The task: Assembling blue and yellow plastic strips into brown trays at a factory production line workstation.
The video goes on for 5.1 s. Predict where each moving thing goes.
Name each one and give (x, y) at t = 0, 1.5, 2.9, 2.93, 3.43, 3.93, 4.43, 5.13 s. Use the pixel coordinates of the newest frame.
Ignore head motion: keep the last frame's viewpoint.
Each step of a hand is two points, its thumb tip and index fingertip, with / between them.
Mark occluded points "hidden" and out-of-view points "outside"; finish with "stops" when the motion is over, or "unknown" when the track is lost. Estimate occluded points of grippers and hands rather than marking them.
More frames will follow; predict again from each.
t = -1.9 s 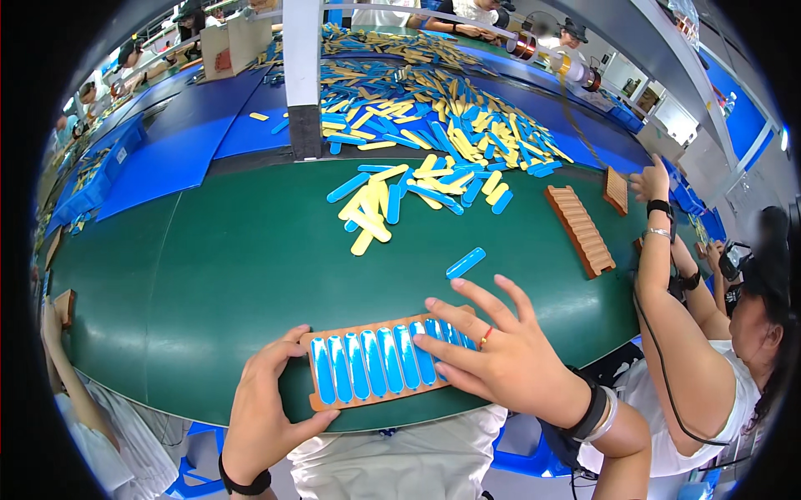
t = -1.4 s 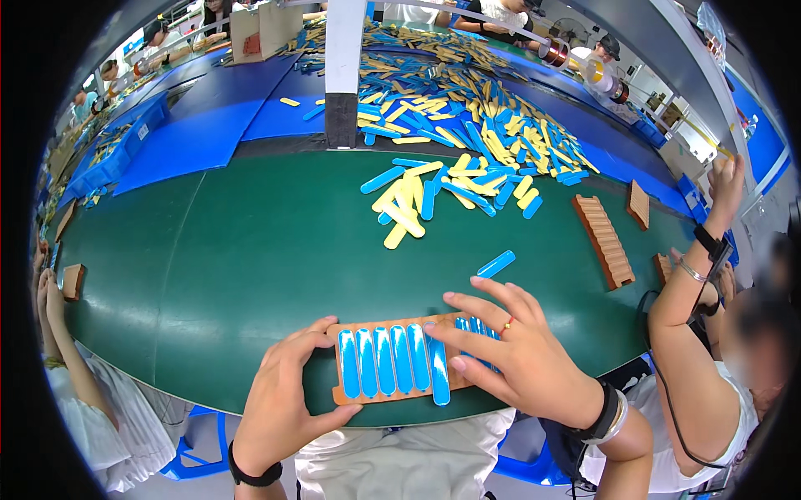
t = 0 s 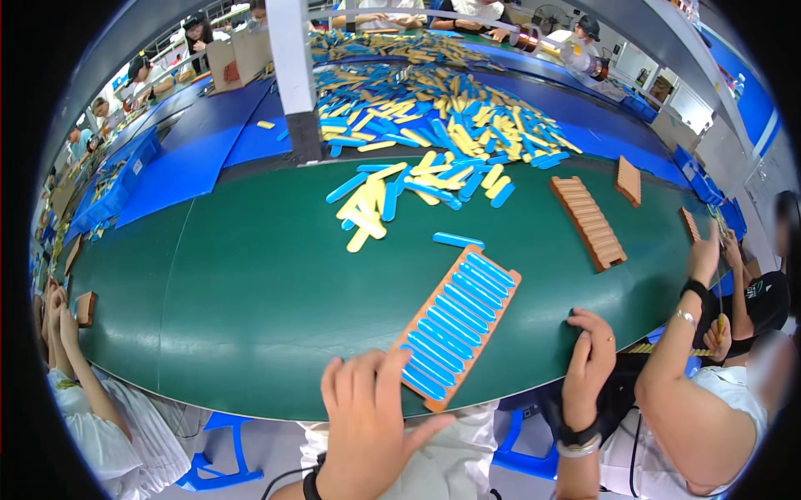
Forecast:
brown grooved tray: (457, 327) (536, 272) stops
right hand: (586, 335)/(576, 324) (570, 371)/(564, 355) (576, 363)/(569, 356) (577, 363)/(570, 356) (579, 365)/(572, 358) (578, 365)/(573, 358) (590, 352)/(580, 351) (558, 223)/(576, 204)

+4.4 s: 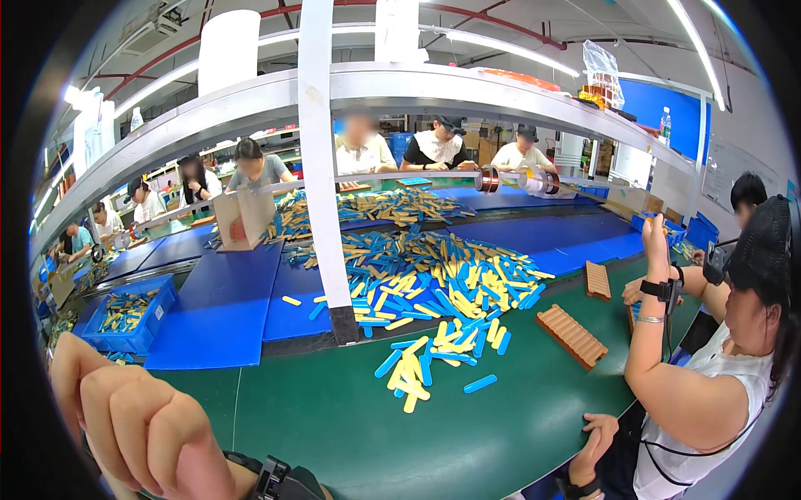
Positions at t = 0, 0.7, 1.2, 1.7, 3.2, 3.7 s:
right hand: (597, 427)/(589, 429) (548, 343)/(559, 322) (543, 343)/(557, 325) (541, 332)/(547, 318) (541, 298)/(545, 293) (547, 308)/(550, 303)

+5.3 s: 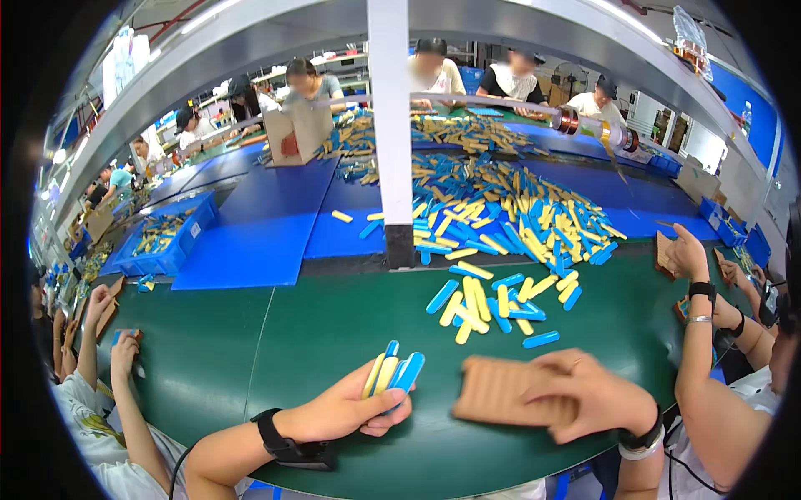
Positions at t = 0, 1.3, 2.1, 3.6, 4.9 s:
brown grooved tray: (519, 392) (445, 422) stops
bunch of blue and yellow strips: (393, 374) (374, 345) (363, 346) (393, 388) (397, 386)
left hand: (403, 396)/(411, 388) (376, 358)/(386, 345) (380, 360)/(386, 362) (406, 407)/(417, 410) (404, 400)/(416, 370)
right hand: (555, 432)/(531, 399) (412, 326)/(417, 338) (434, 444)/(427, 420) (434, 419)/(455, 401) (445, 449)/(453, 437)

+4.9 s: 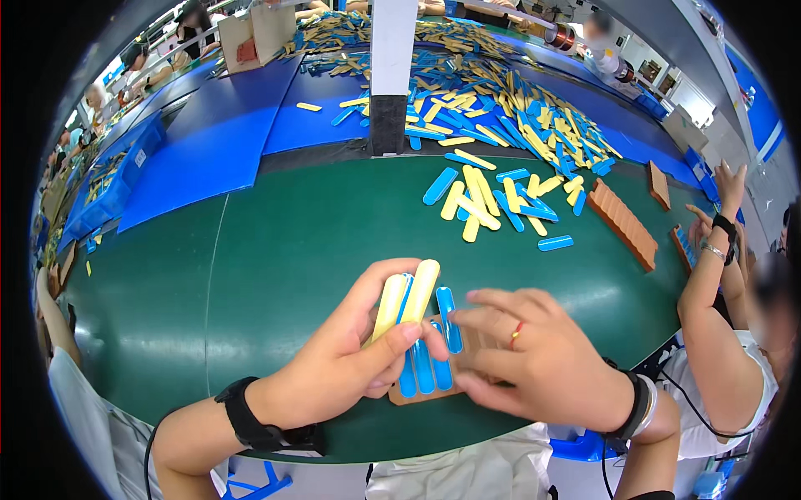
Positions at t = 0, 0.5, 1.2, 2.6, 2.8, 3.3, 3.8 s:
bunch of blue and yellow strips: (405, 302) (398, 292) (380, 298) (415, 341) (425, 313) (428, 358) (435, 387)
blue plastic strip: (449, 319) (455, 352) (458, 346) stops
blue and yellow plastic strip: hidden hidden hidden (494, 279) (498, 349) (490, 341) (482, 332)
blue plastic strip: hidden hidden hidden hidden hidden (456, 348) (513, 319)
left hand: (421, 323)/(427, 278) (408, 312)/(416, 271) (406, 308)/(415, 298) (428, 356)/(437, 311) (415, 331)/(428, 307) (435, 370)/(454, 342) (438, 403)/(463, 371)
right hand: (469, 383)/(479, 366) (472, 411)/(472, 384) (493, 394)/(489, 368) (505, 296)/(503, 286) (511, 374)/(512, 346) (480, 342)/(475, 324) (519, 309)/(508, 303)

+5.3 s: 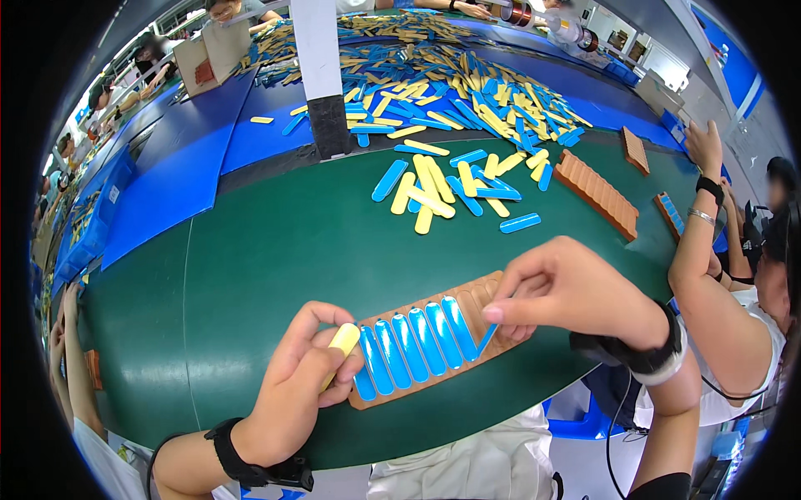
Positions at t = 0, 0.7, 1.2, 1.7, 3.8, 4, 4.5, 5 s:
brown grooved tray: (436, 337) (436, 337) (436, 337) (431, 334) (439, 348) (474, 353) (602, 233) (606, 234)
bunch of blue and yellow strips: (339, 347) (383, 345) hidden hidden hidden hidden hidden hidden
blue plastic strip: (519, 222) (519, 222) (519, 222) (519, 222) (516, 326) (547, 350) hidden hidden
blue plastic strip: (393, 354) (393, 354) (393, 354) (377, 358) (381, 361) (418, 353) hidden hidden
blue plastic strip: (427, 341) (427, 341) (427, 341) (410, 343) (416, 352) (454, 352) hidden hidden
blue plastic strip: (444, 335) (444, 335) (444, 335) (428, 336) (434, 347) (470, 352) hidden hidden
blue and yellow plastic strip: (461, 329) (461, 329) (461, 329) (443, 328) (451, 343) (485, 351) hidden hidden
blue plastic strip: hidden (456, 320) (456, 320) (458, 321) (468, 338) (502, 350) hidden hidden
blue plastic strip: (488, 335) (470, 313) (470, 313) (473, 312) (483, 333) (517, 350) hidden hidden
blue and yellow plastic strip: hidden hidden (498, 286) (490, 307) (500, 330) (534, 350) hidden hidden
left hand: (343, 332)/(352, 320) (373, 363)/(381, 344) (414, 428)/(420, 429) (384, 420)/(379, 306) (373, 411)/(385, 309) (370, 410)/(373, 311) (362, 397)/(358, 312) (362, 400)/(358, 313)
right hand: (494, 318)/(498, 320) (447, 275)/(453, 278) (505, 271)/(499, 273) (486, 290)/(475, 271) (491, 376)/(485, 289) (524, 385)/(531, 312) (616, 273)/(634, 248) (619, 232)/(621, 192)

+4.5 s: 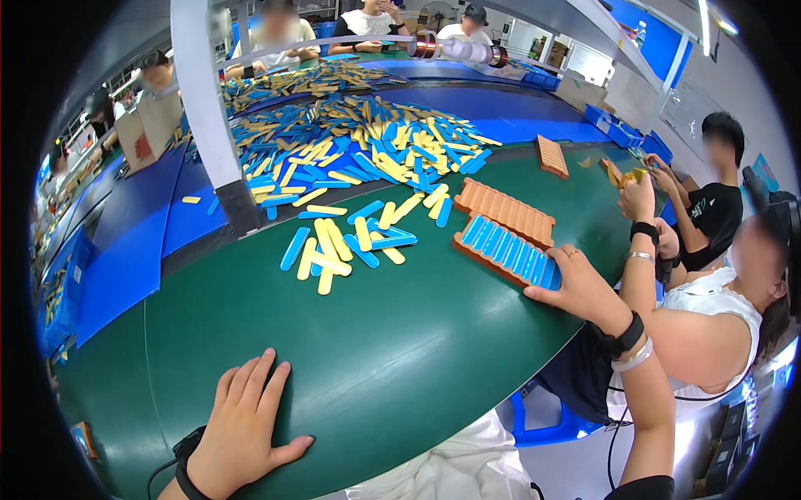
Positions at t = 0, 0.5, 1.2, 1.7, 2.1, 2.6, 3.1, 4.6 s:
brown grooved tray: (504, 211) (502, 209) (448, 259) (324, 372) (305, 365) (313, 370) (311, 372) (359, 349)
bunch of blue and yellow strips: (325, 250) (325, 250) (325, 250) (325, 250) (325, 250) (370, 242) (359, 262) (265, 207)
left hand: (303, 444)/(282, 372) (304, 446)/(282, 373) (312, 442)/(281, 373) (271, 424)/(246, 340) (278, 289)/(279, 233) (383, 266)/(356, 214) (367, 261)/(365, 240) (277, 195)/(298, 189)
right hand: (533, 287)/(552, 257) (536, 244)/(533, 204) (485, 307)/(494, 287) (389, 403)/(380, 343) (357, 402)/(352, 340) (357, 408)/(353, 343) (357, 407)/(351, 340) (373, 308)/(343, 317)

